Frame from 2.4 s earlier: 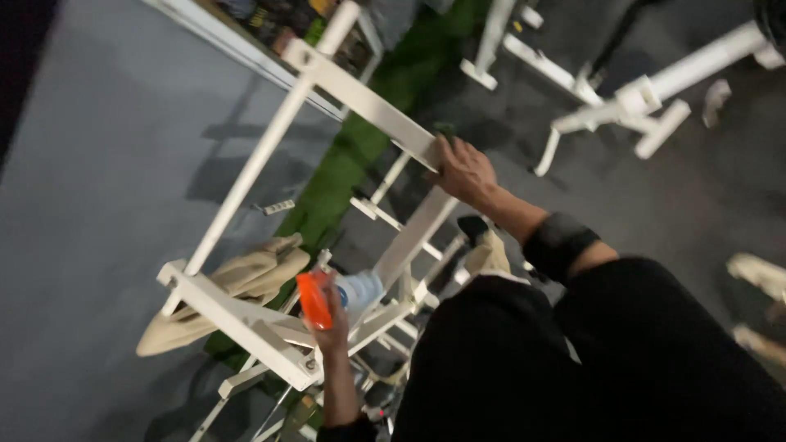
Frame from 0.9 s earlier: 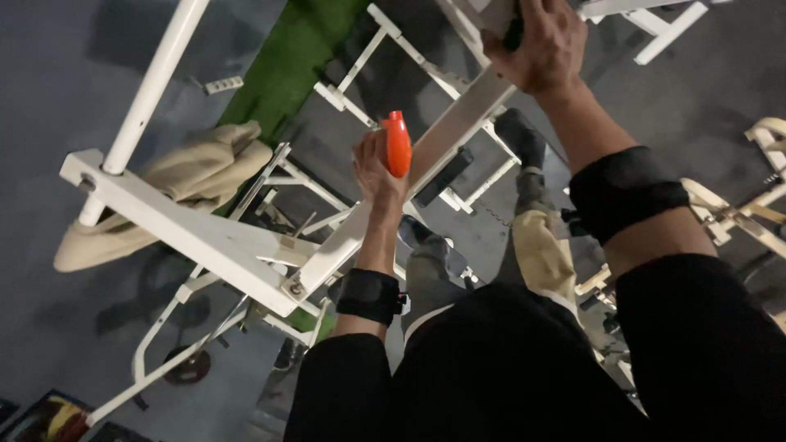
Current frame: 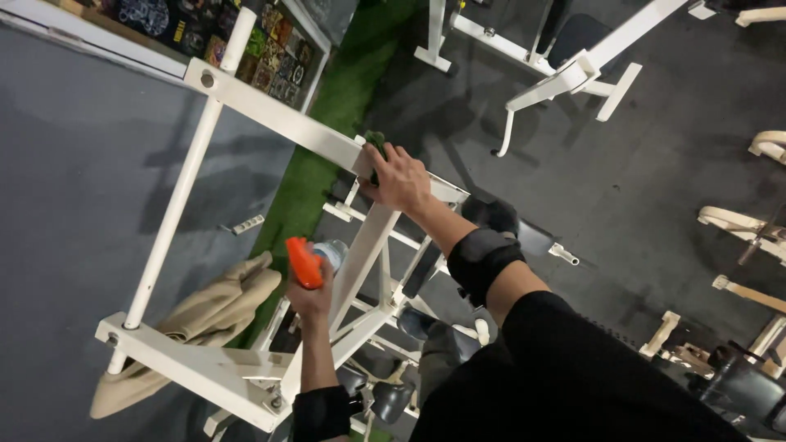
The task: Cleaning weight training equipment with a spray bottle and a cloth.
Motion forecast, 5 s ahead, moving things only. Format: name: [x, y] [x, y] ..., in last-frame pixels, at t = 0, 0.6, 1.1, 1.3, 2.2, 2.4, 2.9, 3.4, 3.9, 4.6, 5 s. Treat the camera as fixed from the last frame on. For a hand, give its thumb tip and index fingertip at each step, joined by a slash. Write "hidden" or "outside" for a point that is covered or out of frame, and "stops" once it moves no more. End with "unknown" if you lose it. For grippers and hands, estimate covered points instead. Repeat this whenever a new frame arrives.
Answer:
spray bottle with orange trigger: [316, 260] [315, 260] [315, 232] [298, 204] [284, 174] [286, 173] [274, 180] [282, 177] [292, 165] [295, 151] [295, 149]
green cloth: [375, 144] [370, 148] [373, 147] [372, 144] [588, 55] [618, 43] [598, 53] [589, 68] hidden hidden hidden
left hand: [324, 260]/[305, 245] [325, 269]/[309, 247] [307, 225]/[304, 220] [297, 189]/[294, 194] [283, 154]/[290, 177] [284, 154]/[293, 181] [277, 167]/[279, 188] [294, 156]/[277, 175] [317, 137]/[289, 172] [319, 121]/[295, 160] [319, 123]/[296, 163]
right hand: [362, 186]/[368, 143] [357, 190]/[365, 147] [363, 191]/[368, 148] [361, 189]/[367, 149] [572, 92]/[577, 82] [599, 73]/[604, 46] [590, 86]/[587, 58] [586, 92]/[582, 67] [526, 129]/[518, 126] [609, 142]/[602, 140] [629, 193]/[617, 186]

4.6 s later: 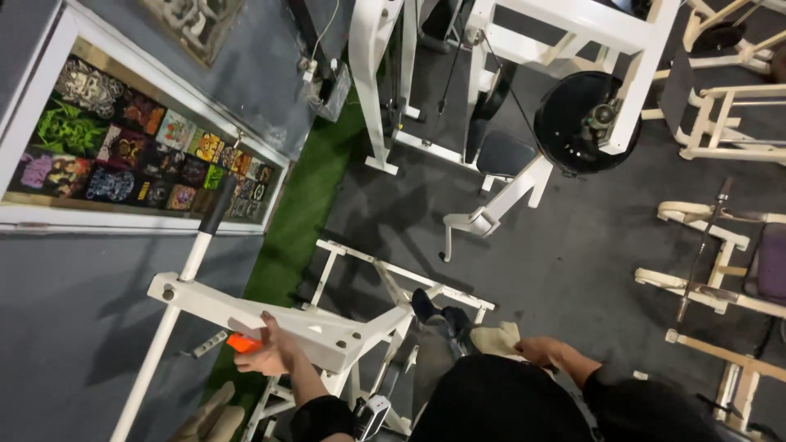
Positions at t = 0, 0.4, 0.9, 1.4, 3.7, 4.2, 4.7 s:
spray bottle with orange trigger: [244, 344] [245, 339] [243, 343] [241, 338] hidden hidden [232, 167]
green cloth: hidden hidden [713, 369] [671, 320] hidden hidden hidden
right hand: [508, 301]/[505, 295] [532, 342]/[524, 332] [691, 333]/[691, 335] [649, 294]/[653, 299] [591, 125]/[643, 109] [597, 147]/[646, 136] [583, 160]/[634, 150]

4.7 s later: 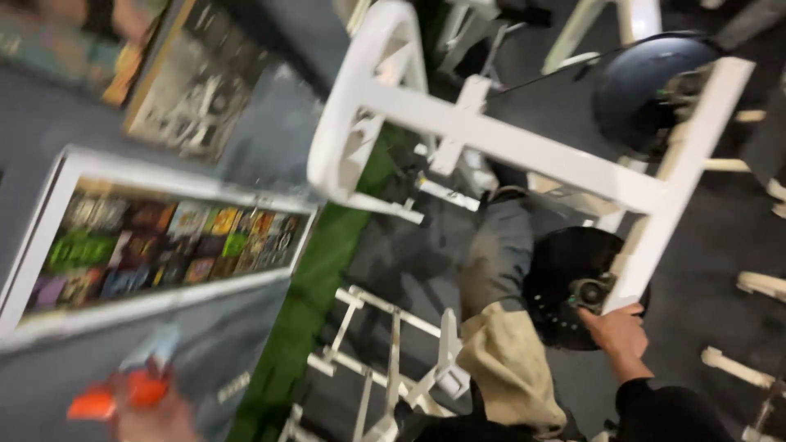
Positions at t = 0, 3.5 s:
spray bottle with orange trigger: [140, 373] [322, 132]
left hand: [113, 379]/[106, 378] [327, 124]/[307, 126]

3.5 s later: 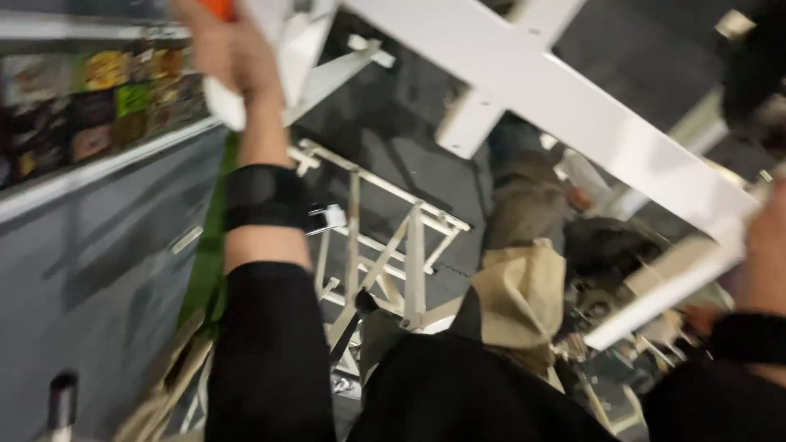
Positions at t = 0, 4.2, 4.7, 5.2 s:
spray bottle with orange trigger: [216, 7] outside outside outside

